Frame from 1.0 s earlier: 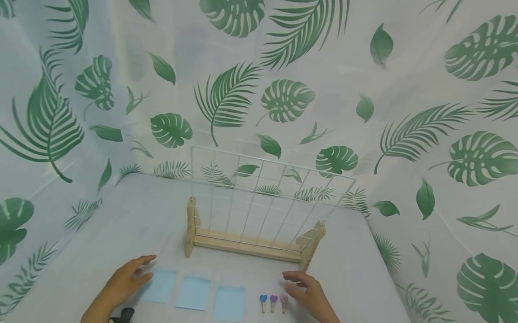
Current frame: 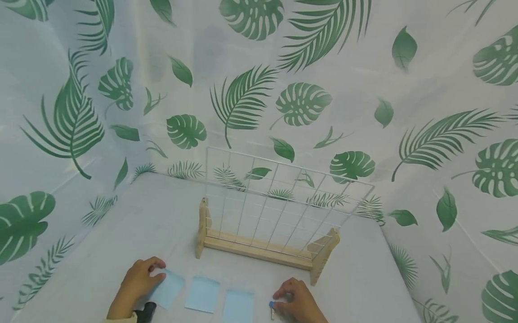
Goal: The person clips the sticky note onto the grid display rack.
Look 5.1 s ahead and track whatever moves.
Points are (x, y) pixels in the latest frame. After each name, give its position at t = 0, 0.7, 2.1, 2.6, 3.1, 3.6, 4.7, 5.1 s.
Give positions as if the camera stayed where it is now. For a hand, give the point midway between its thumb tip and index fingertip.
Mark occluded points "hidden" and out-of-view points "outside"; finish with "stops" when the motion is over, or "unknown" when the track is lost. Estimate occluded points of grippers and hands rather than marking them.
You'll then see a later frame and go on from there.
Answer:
light blue sticky note: (167, 289) (169, 284) (181, 256) (186, 250) (197, 247) (204, 243) (215, 227) (219, 219)
blue heart clothespin: (272, 309) (275, 305) (284, 269) (283, 258) (282, 250) (279, 244) (268, 233) (266, 227)
left hand: (174, 270) (170, 270) (178, 245) (183, 238) (194, 234) (202, 228) (214, 212) (218, 203)
right hand: (283, 300) (286, 303) (292, 264) (292, 256) (290, 249) (287, 243) (278, 230) (276, 223)

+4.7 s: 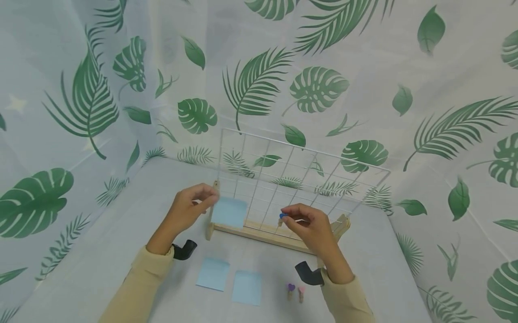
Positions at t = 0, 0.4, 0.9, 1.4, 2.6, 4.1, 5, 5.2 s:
light blue sticky note: (229, 212) (233, 204) (237, 198) (239, 191) (246, 176) (247, 169) stops
blue heart clothespin: (281, 219) (280, 213) (276, 206) (272, 196) (265, 174) (257, 154) stops
left hand: (227, 197) (231, 189) (235, 182) (236, 174) (243, 161) (247, 154) (245, 156) (244, 157)
right hand: (291, 216) (289, 209) (286, 202) (282, 193) (277, 171) (270, 151) stops

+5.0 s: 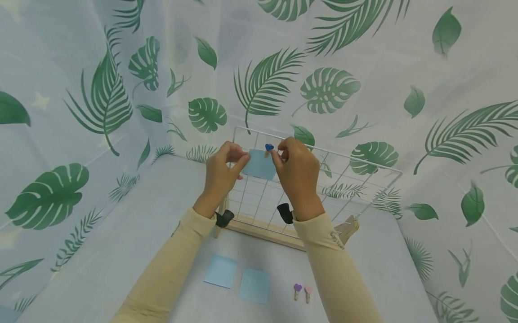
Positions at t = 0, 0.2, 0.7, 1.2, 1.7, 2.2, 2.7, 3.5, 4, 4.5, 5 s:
left hand: (256, 155) (255, 157) (254, 158) (258, 171) (259, 183) (257, 194) (254, 202) (247, 214) (244, 222) (241, 230) (238, 236)
right hand: (285, 150) (284, 152) (285, 163) (288, 178) (291, 194) (298, 209) (305, 218) (308, 229) (309, 234) (313, 244) (313, 250)

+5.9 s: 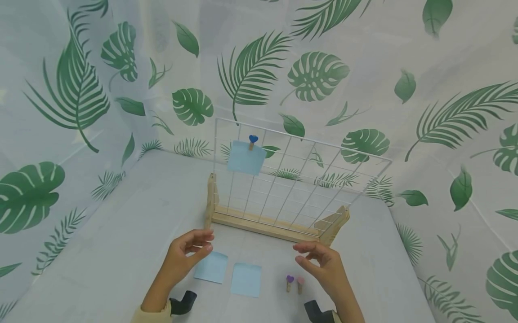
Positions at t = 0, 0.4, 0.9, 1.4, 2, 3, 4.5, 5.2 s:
light blue sticky note: (211, 266) (211, 266) (211, 266) (211, 266) (211, 266) (213, 267) (216, 263) (221, 260)
purple heart clothespin: (290, 282) (290, 282) (290, 282) (290, 282) (290, 282) (292, 283) (304, 268) (307, 258)
left hand: (222, 239) (220, 240) (219, 244) (215, 245) (213, 246) (213, 254) (213, 247) (217, 245)
right hand: (304, 252) (304, 256) (300, 261) (299, 265) (301, 271) (300, 279) (311, 264) (312, 254)

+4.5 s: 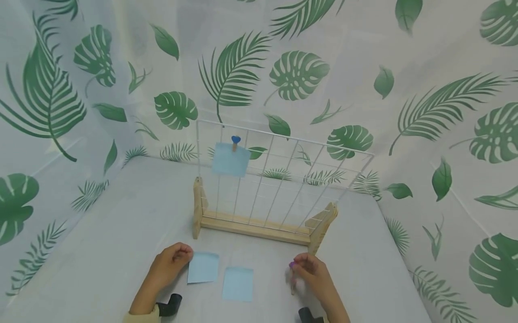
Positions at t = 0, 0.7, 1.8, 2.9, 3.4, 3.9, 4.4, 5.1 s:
light blue sticky note: (203, 267) (207, 265) (224, 257) (235, 246) (239, 241) (243, 236) (246, 233) (252, 223)
purple heart clothespin: (292, 267) (295, 258) (296, 248) (299, 239) (298, 236) (299, 230) (299, 225) (298, 220)
left hand: (201, 252) (205, 250) (223, 240) (234, 227) (238, 222) (242, 217) (245, 214) (251, 205)
right hand: (301, 263) (302, 253) (306, 244) (307, 236) (306, 233) (308, 228) (309, 223) (307, 219)

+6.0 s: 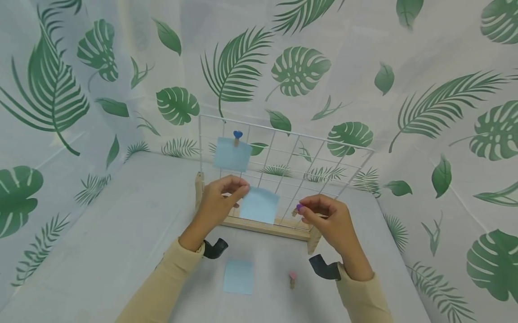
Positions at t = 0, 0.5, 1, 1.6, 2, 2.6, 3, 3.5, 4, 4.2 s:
light blue sticky note: (259, 205) (263, 199) (265, 194) (269, 186) (270, 181) (273, 176) (273, 174) (275, 170) (277, 166) (277, 166)
purple heart clothespin: (297, 209) (296, 204) (296, 198) (295, 190) (293, 186) (294, 178) (294, 173) (293, 164) (293, 153) (291, 151)
left hand: (257, 187) (261, 181) (263, 176) (267, 168) (267, 164) (272, 159) (272, 157) (273, 154) stops
right hand: (307, 208) (307, 203) (307, 198) (307, 189) (305, 185) (306, 177) (306, 172) (308, 163) (306, 152) (304, 148)

